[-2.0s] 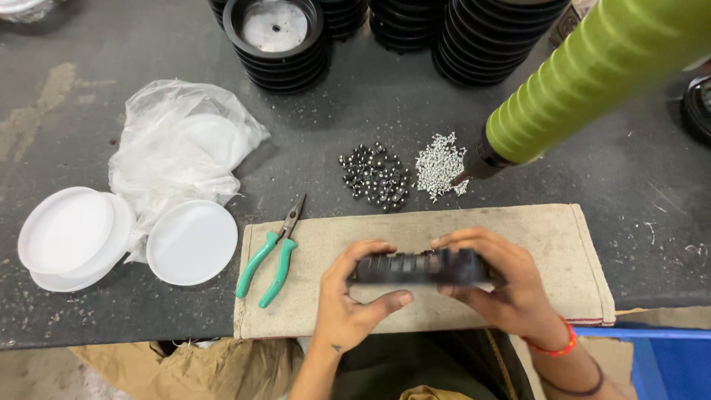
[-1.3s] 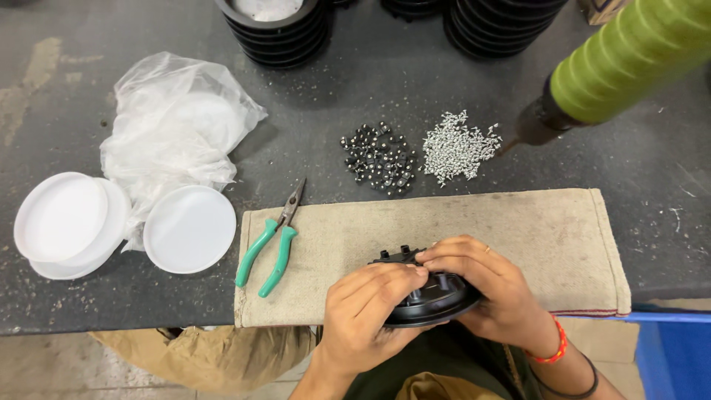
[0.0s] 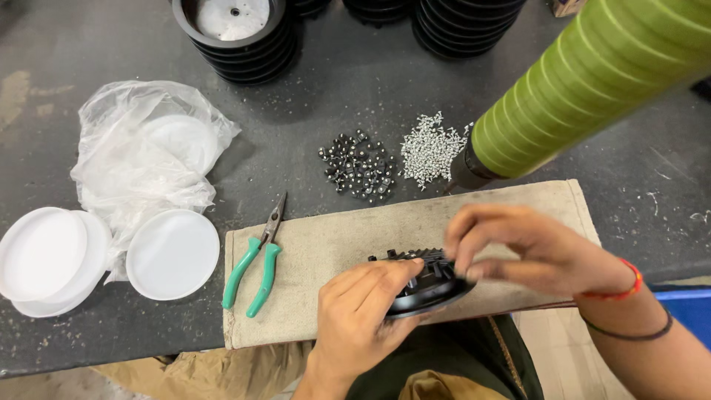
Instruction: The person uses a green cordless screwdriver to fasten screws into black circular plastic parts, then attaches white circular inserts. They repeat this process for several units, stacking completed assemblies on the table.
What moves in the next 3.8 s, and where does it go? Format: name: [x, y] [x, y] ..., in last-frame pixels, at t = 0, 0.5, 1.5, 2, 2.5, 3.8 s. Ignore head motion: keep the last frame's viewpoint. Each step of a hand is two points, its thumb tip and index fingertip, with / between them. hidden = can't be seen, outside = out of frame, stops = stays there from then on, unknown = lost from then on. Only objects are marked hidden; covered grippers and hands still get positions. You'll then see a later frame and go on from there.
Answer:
green electric screwdriver: [578, 83] [578, 83] [620, 131] [616, 197] [610, 189] outside
black round plastic housing: [424, 284] [418, 284] [413, 274] [404, 273] [396, 269] [575, 195]
left hand: [418, 308]/[415, 265] [427, 300]/[409, 236] [431, 287]/[404, 244] [432, 281]/[404, 238] [436, 276]/[407, 235] [389, 263]/[372, 231]
right hand: [476, 274]/[471, 268] [447, 297]/[444, 286] [570, 143]/[580, 109] [586, 213]/[589, 172] [556, 208]/[572, 162] [612, 204]/[618, 194]

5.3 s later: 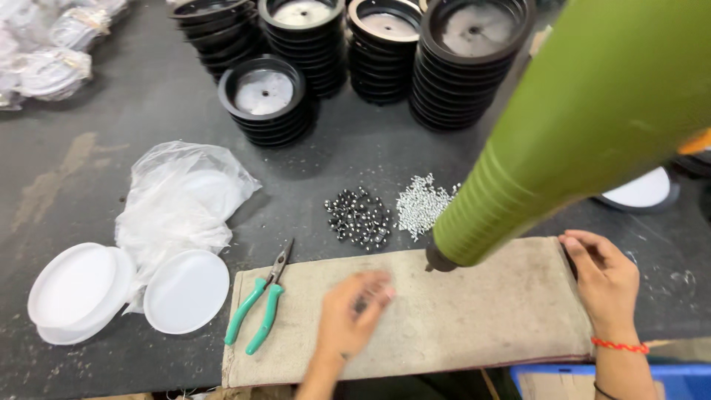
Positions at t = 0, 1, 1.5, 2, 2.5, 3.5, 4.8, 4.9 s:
green electric screwdriver: [572, 128] [572, 128] [572, 128] [572, 128] [572, 128] [606, 251] [615, 283] [613, 280]
black round plastic housing: [262, 90] [262, 90] [269, 111] [257, 88] [391, 296] [403, 306] stops
left hand: [390, 295]/[387, 278] [285, 124]/[284, 87] [309, 136]/[295, 129] [226, 62]/[229, 69] [342, 262]/[349, 255] [352, 236]/[344, 229] [358, 243]/[350, 237] [358, 243]/[348, 241]
right hand: [571, 242]/[569, 235] [569, 242]/[565, 234] [569, 243]/[566, 234] [573, 241]/[570, 233] [634, 213]/[592, 198] [476, 258]/[485, 235] [463, 256]/[472, 232] [461, 255]/[472, 231]

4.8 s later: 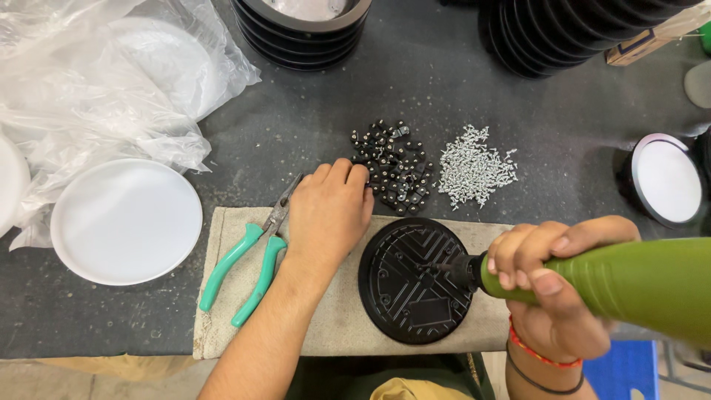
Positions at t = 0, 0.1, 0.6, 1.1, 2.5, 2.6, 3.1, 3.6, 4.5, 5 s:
green electric screwdriver: [605, 283] [606, 281] [605, 282] [596, 281] [604, 284] [606, 282] [626, 266] [619, 270] [613, 276] [631, 271]
left hand: [367, 190]/[360, 182] [367, 190]/[356, 185] [362, 187]/[359, 179] [368, 191]/[362, 187] [368, 189]/[362, 185] [369, 188]/[362, 184] [413, 245]/[411, 233] [417, 272]/[421, 259] [417, 274]/[423, 258] [420, 258]/[422, 251]
right hand: [551, 271]/[571, 244] [550, 270]/[572, 244] [553, 279]/[570, 254] [537, 270]/[557, 246] [546, 274]/[571, 250] [543, 272]/[566, 253] [569, 268]/[588, 255] [555, 267]/[580, 252] [554, 278]/[571, 264] [584, 276]/[601, 255]

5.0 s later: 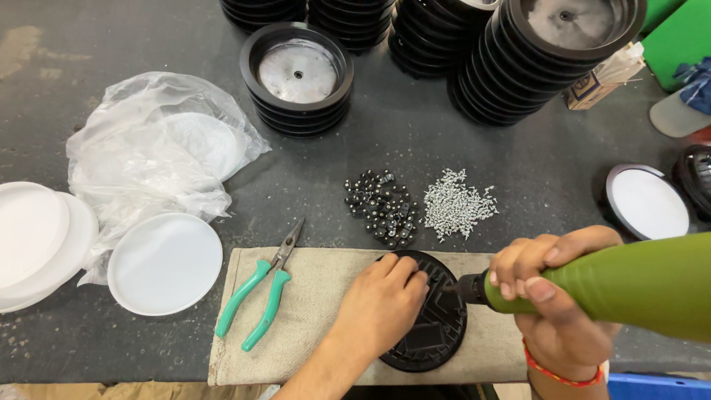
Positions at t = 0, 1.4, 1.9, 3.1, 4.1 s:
green electric screwdriver: [605, 284] [575, 275] [574, 268] [554, 274] [577, 240]
black round plastic housing: [416, 310] [417, 307] [417, 307] [422, 305] [419, 327]
left hand: [417, 291]/[418, 284] [413, 305]/[419, 292] [414, 303]/[420, 291] [397, 298]/[397, 268] outside/[409, 331]
right hand: [542, 283]/[556, 264] [515, 268]/[534, 248] [508, 261]/[528, 246] [538, 265]/[548, 254] [588, 240]/[588, 219]

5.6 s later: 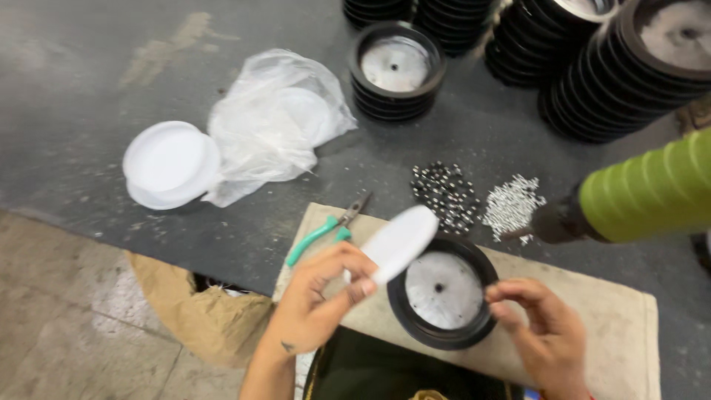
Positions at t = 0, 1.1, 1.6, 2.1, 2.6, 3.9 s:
black round plastic housing: [443, 291] [496, 309] [508, 326] [497, 337] [473, 345] [480, 335]
white round plastic insert: [391, 247] [506, 333] [515, 348] hidden hidden hidden
left hand: [369, 286]/[372, 277] [496, 355]/[497, 288] [499, 382]/[502, 312] [470, 357]/[502, 318] [460, 376]/[478, 325] [464, 359]/[470, 310]
right hand: [496, 307]/[500, 285] [528, 337]/[549, 309] [510, 346]/[562, 328] [506, 343]/[598, 316] [473, 351]/[489, 316] [518, 248]/[525, 232]

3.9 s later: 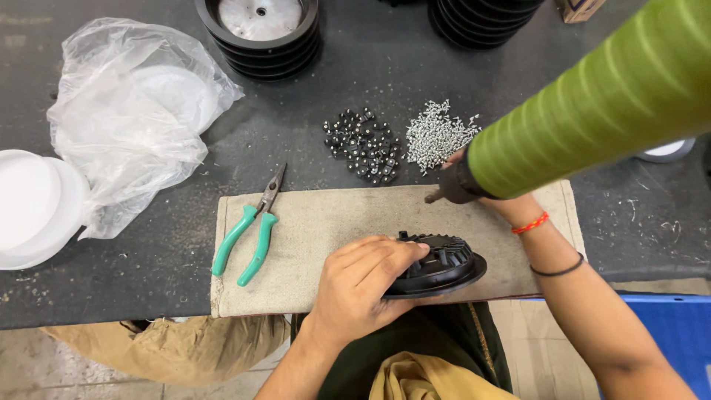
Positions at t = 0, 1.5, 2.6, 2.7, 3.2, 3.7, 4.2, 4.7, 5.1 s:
green electric screwdriver: [594, 111] [594, 111] [615, 191] [626, 211] [617, 211] [618, 206] [622, 167] [630, 95] [630, 95]
black round plastic housing: [433, 267] [432, 260] [441, 247] [440, 248] [441, 245] [443, 241] [441, 231] [396, 226] [423, 243]
small silver screw: hidden hidden [448, 251] [448, 252] [447, 247] [451, 245] [449, 234] hidden hidden
left hand: [424, 295]/[416, 249] [423, 285]/[426, 241] [441, 272]/[426, 224] [442, 271]/[426, 224] [444, 268]/[428, 221] [449, 267]/[433, 217] [446, 254]/[429, 208] [351, 228]/[342, 201] [402, 271]/[377, 216]
right hand: [451, 171]/[453, 153] [478, 273]/[445, 273] [662, 177]/[632, 170] [681, 205]/[648, 186] [667, 211]/[629, 188] [624, 217]/[617, 182] [564, 180]/[573, 160] [494, 215]/[483, 169] [449, 270]/[458, 230]

